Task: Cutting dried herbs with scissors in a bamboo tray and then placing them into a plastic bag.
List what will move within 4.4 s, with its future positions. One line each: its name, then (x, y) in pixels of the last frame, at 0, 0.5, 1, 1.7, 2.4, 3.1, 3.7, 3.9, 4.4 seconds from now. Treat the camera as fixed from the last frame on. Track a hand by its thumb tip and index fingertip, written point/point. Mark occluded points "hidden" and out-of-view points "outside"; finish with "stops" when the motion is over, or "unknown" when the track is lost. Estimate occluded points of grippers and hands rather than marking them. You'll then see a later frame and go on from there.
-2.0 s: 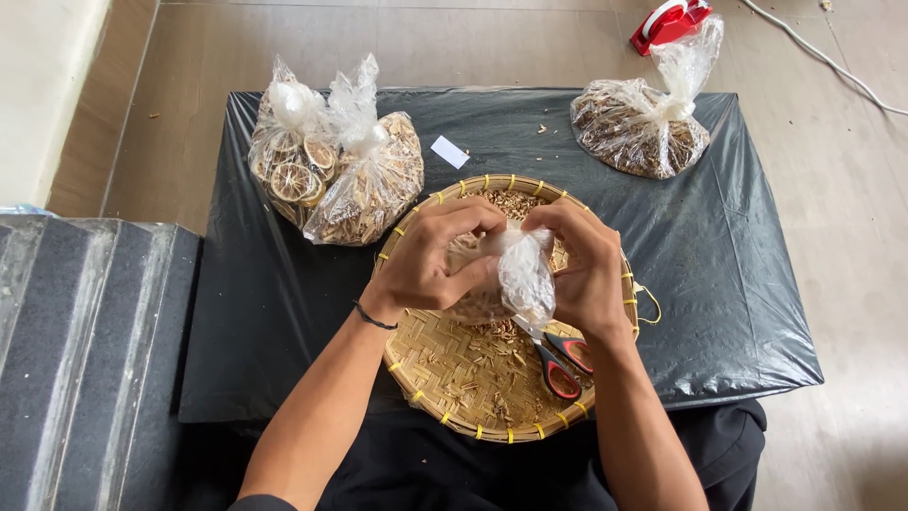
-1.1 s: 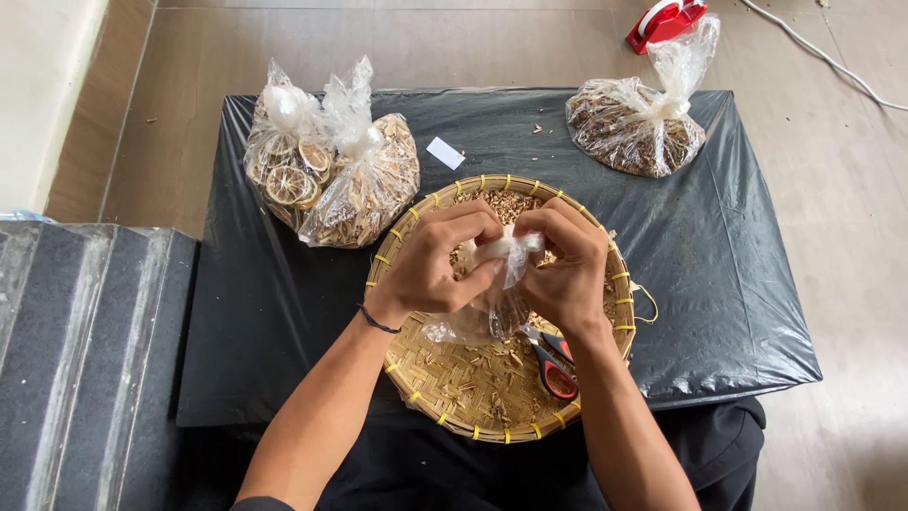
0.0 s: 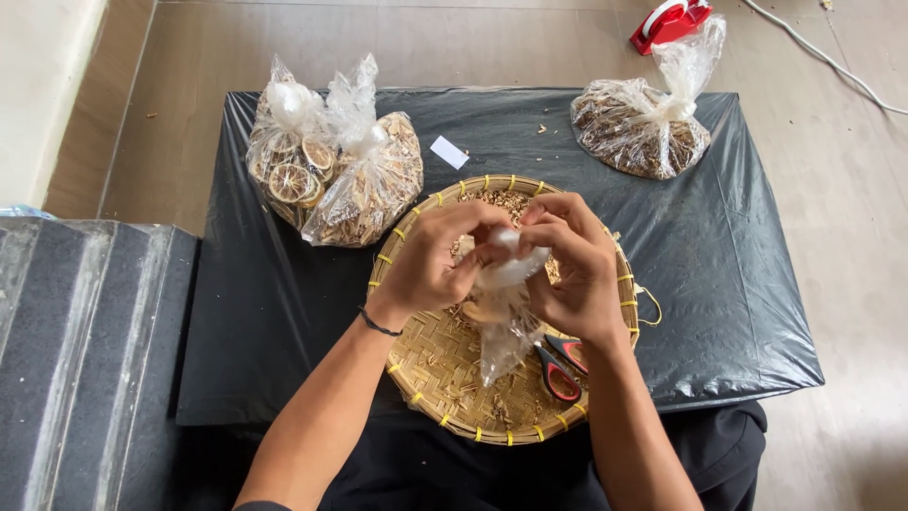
small knotted plastic bag of tan dried herbs: (504, 291) (511, 278) (497, 280) (494, 270) (525, 127) (493, 137) stops
plastic bag of dark brown dried herbs: (641, 126) (641, 126) (641, 126) (641, 126) (641, 126) (635, 123) (602, 150) (610, 156) (627, 164)
left hand: (502, 245)/(514, 238) (499, 225)/(491, 226) (471, 214)/(467, 216) (457, 205)/(445, 202) (477, 227)/(472, 221) (471, 227)/(467, 209) (472, 234)/(472, 215) (474, 234)/(474, 213) (502, 226)/(500, 193)
right hand: (525, 245)/(521, 255) (493, 251)/(505, 206) (487, 258)/(515, 267) (489, 255)/(498, 245) (537, 109)/(550, 120) (661, 126)/(704, 94) (608, 160)/(639, 144) (628, 160)/(665, 136) (615, 168)/(683, 136)

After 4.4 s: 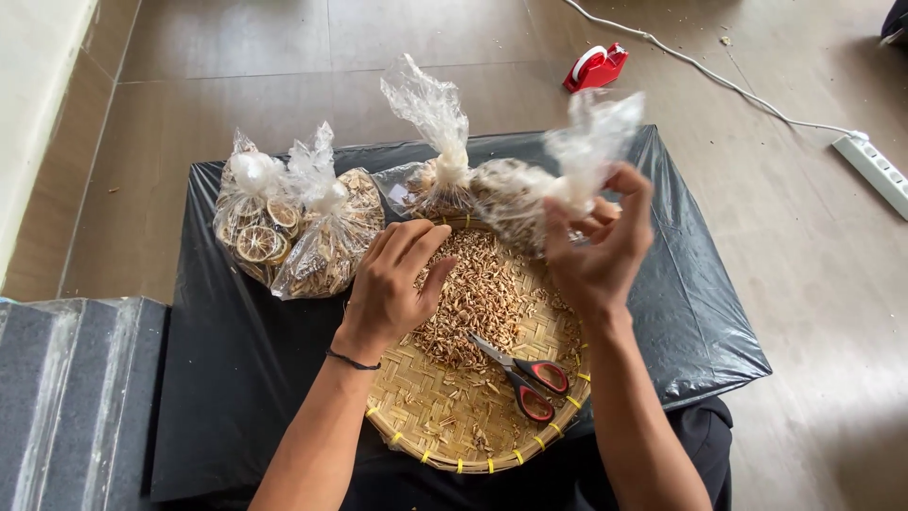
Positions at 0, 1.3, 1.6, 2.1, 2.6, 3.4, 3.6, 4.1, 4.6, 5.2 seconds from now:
plastic bag of dark brown dried herbs: (536, 202) (437, 262) (429, 270) (440, 271) (432, 272) (450, 275) (450, 275) (450, 282) (459, 287) (452, 281)
left hand: (458, 261)/(453, 232) (436, 264)/(446, 250) (440, 260)/(439, 246) (434, 257)/(449, 232) (445, 261)/(450, 241) (442, 253)/(446, 239) (438, 250)/(449, 229) (433, 262)/(453, 261) (451, 291)/(468, 273) (454, 250)/(446, 220)
right hand: (547, 201)/(596, 170) (471, 268)/(460, 244) (456, 265)/(451, 259) (469, 279)/(473, 285) (455, 268)/(455, 255) (473, 267)/(475, 252) (485, 261)/(485, 250) (515, 248)/(503, 246) (529, 253)/(508, 238) (511, 244)/(521, 221)

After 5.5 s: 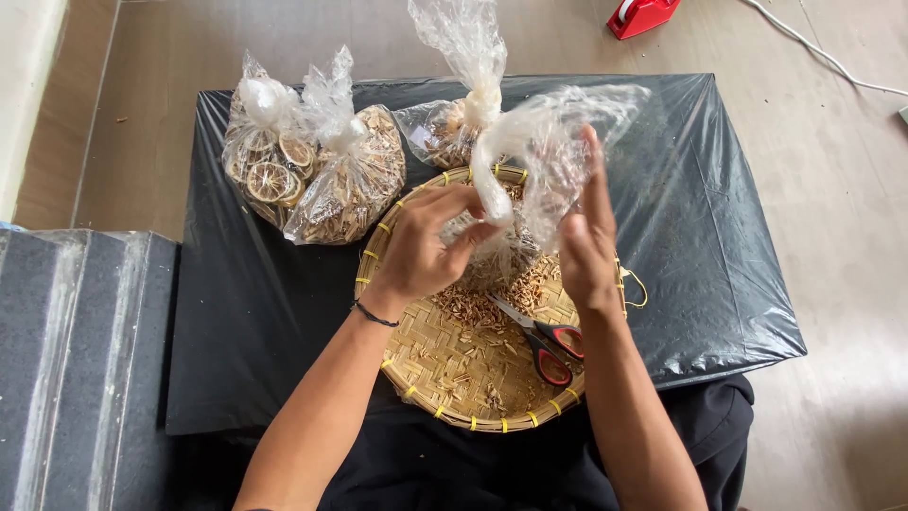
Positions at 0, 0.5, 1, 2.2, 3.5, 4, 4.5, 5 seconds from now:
plastic bag of dark brown dried herbs: (499, 238) (491, 240) (486, 236) (490, 227) (489, 220) (487, 220) (474, 228) (494, 230)
left hand: (503, 230)/(501, 213) (497, 231)/(479, 146) (436, 199)/(434, 147) (440, 229)/(461, 215) (452, 189)/(447, 219) (400, 166)/(417, 170) (454, 197)/(442, 199) (419, 235)/(455, 177)
right hand: (569, 215)/(594, 131) (497, 242)/(505, 196) (532, 219)/(535, 223) (552, 236)/(567, 173) (542, 261)/(540, 201) (586, 187)/(580, 184) (512, 266)/(517, 200) (599, 183)/(588, 176)

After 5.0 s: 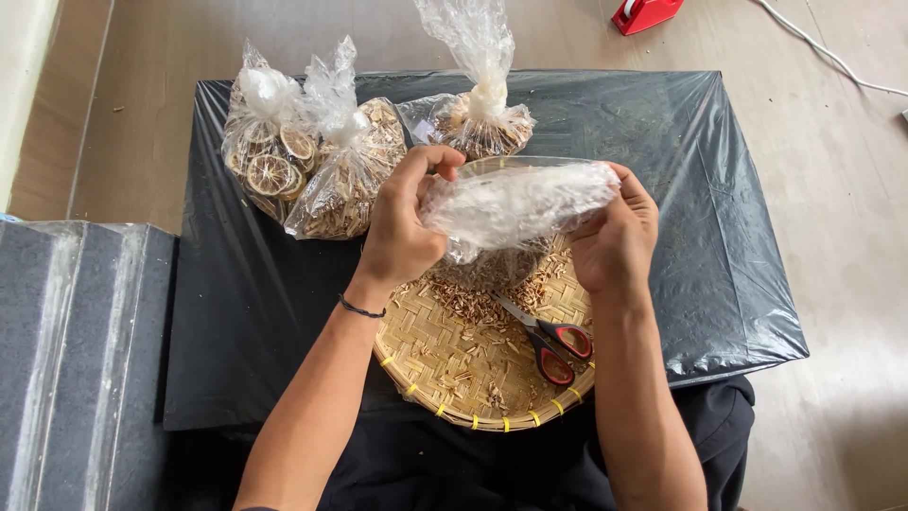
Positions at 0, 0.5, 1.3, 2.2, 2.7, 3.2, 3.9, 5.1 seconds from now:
plastic bag of dark brown dried herbs: (499, 227) (506, 228) (510, 218) (507, 217) (489, 208) (477, 214) (516, 209) (493, 124)
left hand: (424, 231)/(462, 173) (428, 214)/(450, 190) (462, 228)/(456, 202) (437, 213)/(444, 195) (401, 211)/(410, 194) (446, 219)/(456, 174) (437, 216)/(442, 163) (456, 213)/(390, 116)
right hand: (606, 181)/(596, 173) (627, 182)/(575, 168) (579, 186)/(569, 183) (578, 204)/(569, 195) (565, 194)/(609, 166) (502, 223)/(489, 218) (513, 266)/(565, 209) (431, 189)/(509, 37)

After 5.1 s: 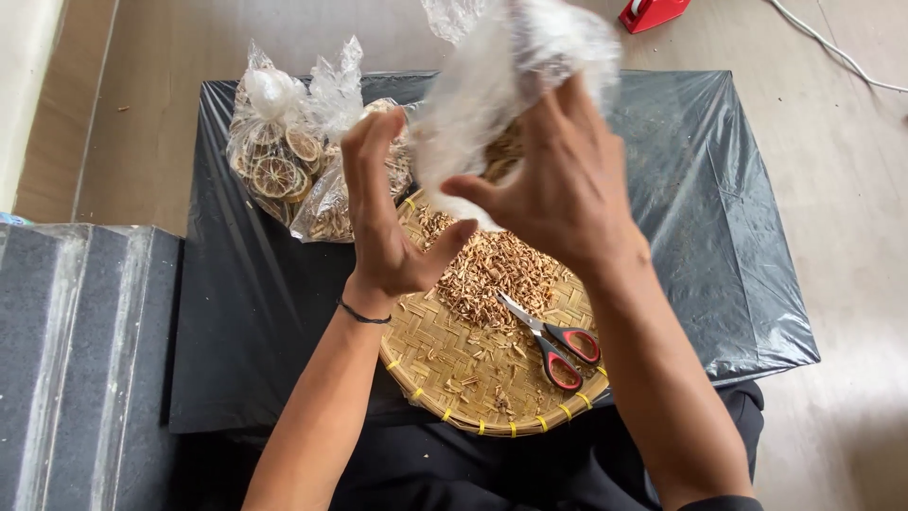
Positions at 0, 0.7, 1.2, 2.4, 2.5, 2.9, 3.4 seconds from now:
small knotted plastic bag of tan dried herbs: (488, 123) (488, 123) (482, 126) (618, 107) (632, 116) (637, 134) (636, 158)
plastic bag of dark brown dried herbs: (504, 128) (337, 152) (313, 155) (370, 155) (375, 157) (374, 151) (381, 153)
knotted plastic bag of pale dried root slices: (329, 185) hidden hidden (492, 126) (509, 122) (543, 129) (543, 129)
left hand: (467, 220)/(400, 121) (248, 158)/(193, 160) (232, 167)/(179, 158) (346, 169)/(297, 112) (354, 177)/(320, 113) (341, 177)/(314, 110) (336, 171)/(293, 113)
right hand: (440, 193)/(521, 40) (457, 178)/(445, 167) (431, 191)/(387, 87) (548, 149)/(549, 150) (575, 156)/(572, 160) (576, 192)/(600, 177) (418, 181)/(437, 191)

